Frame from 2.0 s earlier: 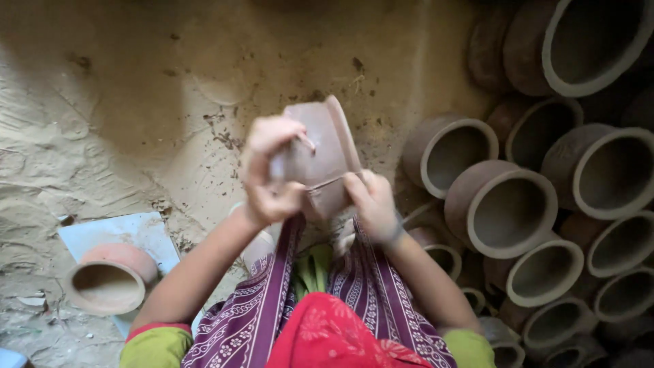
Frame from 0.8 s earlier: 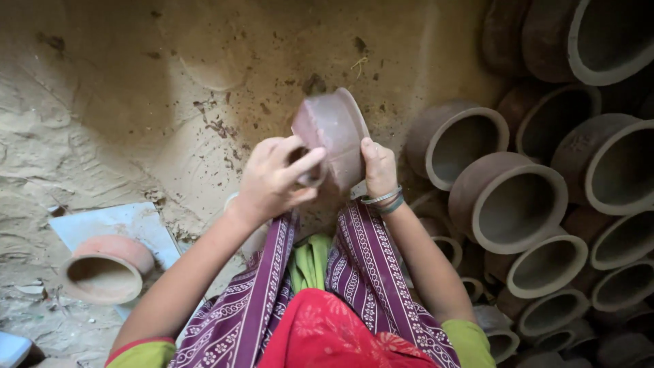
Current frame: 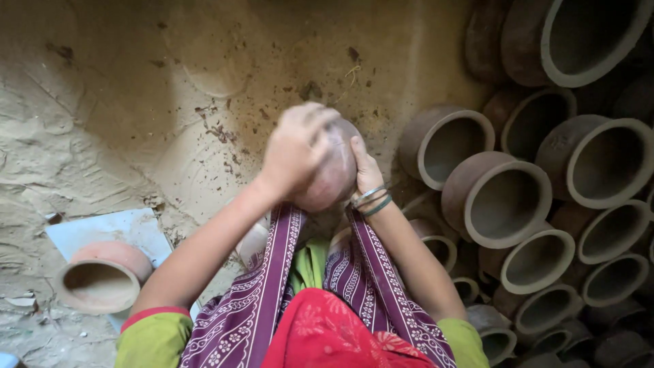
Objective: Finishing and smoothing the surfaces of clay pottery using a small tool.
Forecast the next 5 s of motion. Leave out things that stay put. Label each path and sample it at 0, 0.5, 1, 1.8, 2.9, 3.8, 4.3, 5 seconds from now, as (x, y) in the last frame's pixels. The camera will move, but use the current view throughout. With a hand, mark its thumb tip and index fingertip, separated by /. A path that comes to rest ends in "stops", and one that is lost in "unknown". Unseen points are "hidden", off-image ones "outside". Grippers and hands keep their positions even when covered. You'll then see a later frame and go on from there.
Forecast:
clay pot: (327, 166) (323, 147) (321, 162) (339, 171) (344, 172) (344, 183) (344, 176) (413, 224)
ring-shaped scraping tool: hidden hidden hidden (313, 149) (310, 196) (319, 184) (344, 208) (273, 171)
left hand: (331, 142)/(341, 121) (338, 173)/(346, 152) (289, 99)/(302, 90) (336, 166)/(338, 130) (318, 199)/(323, 166) (334, 202)/(342, 159) (353, 224)/(367, 192) (281, 186)/(286, 146)
right hand: (356, 139)/(338, 139) (370, 142)/(344, 140) (352, 211)/(350, 209) (377, 169)/(343, 167) (404, 224)/(340, 203) (418, 232)/(349, 216) (403, 229)/(342, 210) (377, 268)/(379, 251)

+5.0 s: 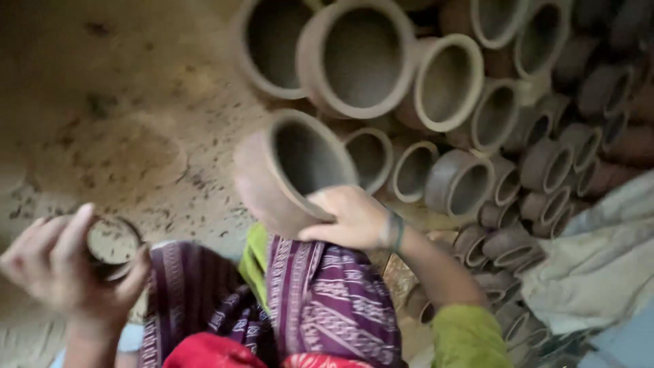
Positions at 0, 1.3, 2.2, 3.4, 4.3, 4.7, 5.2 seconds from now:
clay pot: (294, 174) hidden hidden (393, 218) stops
ring-shaped scraping tool: (110, 246) outside (74, 238) (56, 233) (69, 223) (74, 236) (71, 240)
clay pot: hidden outside outside (120, 199) (109, 188) (128, 196) (149, 180)
left hand: (143, 245)/(93, 216) (12, 184)/outside (37, 256)/(80, 232) (46, 227)/(34, 201) (77, 213)/(54, 206) (68, 229)/(45, 212) (163, 161)/(156, 158)
right hand: (304, 235)/(302, 211) (392, 163)/(391, 151) (132, 200)/(60, 114) (159, 222)/(165, 223) (199, 205)/(194, 195) (172, 221)/(174, 220) (182, 219)/(188, 218)

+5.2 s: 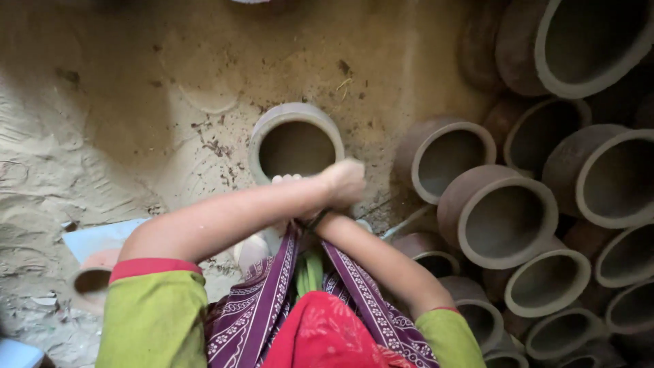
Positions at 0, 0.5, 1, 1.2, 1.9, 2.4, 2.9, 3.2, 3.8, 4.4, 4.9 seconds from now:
ring-shaped scraping tool: (242, 146) (235, 147) (250, 145) (261, 148) (279, 156) (292, 163) (340, 203) (336, 205) (331, 200) (337, 194) (334, 198)
clay pot: (296, 148) (295, 142) (291, 184) (309, 189) (318, 200) (326, 179) (323, 178) (321, 180) (336, 178) (356, 181) (322, 182)
left hand: (347, 149)/(341, 144) (241, 144)/(242, 127) (242, 134)/(261, 116) (250, 150)/(267, 119) (332, 194)/(334, 167) (298, 177)/(293, 121) (353, 218)/(356, 180) (350, 216)/(352, 182) (336, 216)/(336, 181) (342, 219)/(352, 178) (289, 136)/(312, 135)
right hand: (282, 188)/(286, 190) (272, 185)/(282, 181) (334, 211)/(336, 215) (345, 210)/(349, 221) (373, 230)/(344, 202) (357, 183)/(341, 199) (389, 188)/(331, 186) (374, 185)/(334, 191) (380, 176)/(369, 196) (395, 172)/(373, 176) (369, 221)/(357, 214)

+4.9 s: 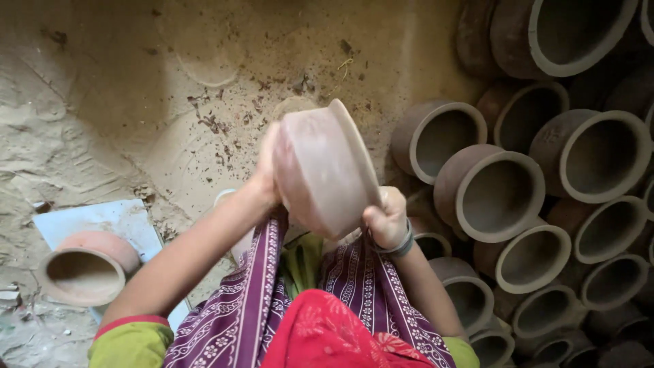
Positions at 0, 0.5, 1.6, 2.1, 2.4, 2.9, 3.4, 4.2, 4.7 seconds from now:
ring-shaped scraping tool: (341, 185) (338, 189) (279, 195) (302, 188) (299, 192) (295, 161) (290, 133) (299, 141) (307, 149)
clay pot: (325, 170) (333, 165) (350, 174) (354, 181) (344, 168) (340, 169) (346, 181) (327, 187) (337, 169)
left hand: (289, 121)/(311, 121) (350, 201)/(345, 158) (295, 216)/(295, 175) (303, 211)/(317, 172) (307, 202)/(303, 163) (356, 209)/(376, 184) (294, 147)/(291, 107) (286, 125)/(297, 110) (315, 172)/(318, 112)
right hand: (368, 211)/(353, 204) (391, 169)/(327, 173) (400, 155)/(362, 165) (398, 163)/(371, 155) (398, 151)/(367, 138) (384, 163)/(358, 156) (387, 160)/(350, 147) (358, 218)/(335, 214) (369, 173)/(345, 164)

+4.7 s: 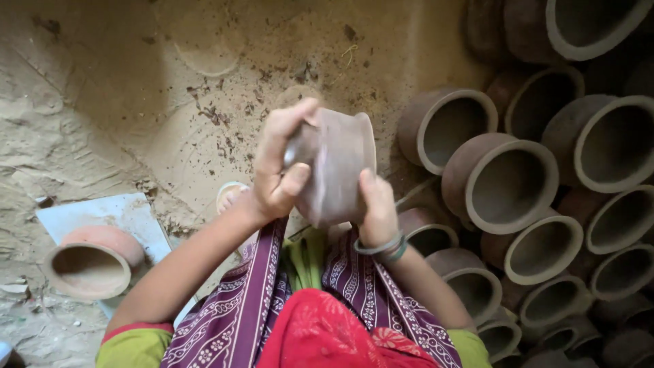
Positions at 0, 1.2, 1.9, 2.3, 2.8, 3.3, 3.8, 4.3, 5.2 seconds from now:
ring-shaped scraping tool: (298, 149) (313, 99) (324, 191) (324, 170) (324, 185) (298, 167) (269, 146) (289, 151) (321, 159)
clay pot: (333, 167) (329, 147) (331, 145) (329, 135) (328, 136) (301, 168) (331, 158) (329, 157) (323, 155)
left hand: (308, 173)/(309, 111) (324, 102)/(320, 89) (329, 197)/(327, 162) (331, 177)/(321, 140) (332, 191)/(326, 159) (255, 106)/(280, 109) (276, 162)/(272, 118) (324, 188)/(337, 172) (326, 167)/(333, 143)
right hand: (367, 170)/(342, 162) (347, 158)/(341, 168) (362, 153)/(340, 158) (365, 134)/(334, 134) (360, 134)/(334, 132) (343, 218)/(336, 211) (367, 145)/(347, 139) (374, 133)/(338, 133) (364, 128)/(331, 128)

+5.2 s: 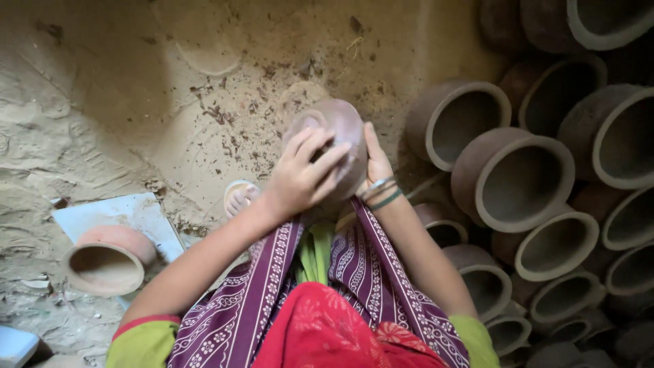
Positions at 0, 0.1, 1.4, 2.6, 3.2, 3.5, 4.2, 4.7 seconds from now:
ring-shaped scraping tool: (323, 156) (317, 149) (309, 188) hidden (270, 173) (274, 164) (284, 146) hidden
clay pot: (327, 151) (325, 149) (314, 145) (322, 145) (337, 146) (336, 153) (327, 161) (329, 156)
left hand: (328, 164)/(335, 140) (329, 159)/(332, 132) (321, 192)/(322, 167) (41, 103)/(68, 78) (286, 182)/(279, 152) (315, 187)/(321, 165) (292, 146)/(290, 118) (316, 211)/(333, 199)
right hand: (369, 123)/(336, 123) (360, 121)/(335, 118) (339, 116)/(316, 117) (358, 133)/(359, 106) (374, 125)/(352, 124) (377, 137)/(355, 134) (378, 139)/(356, 135) (378, 138)/(345, 135)

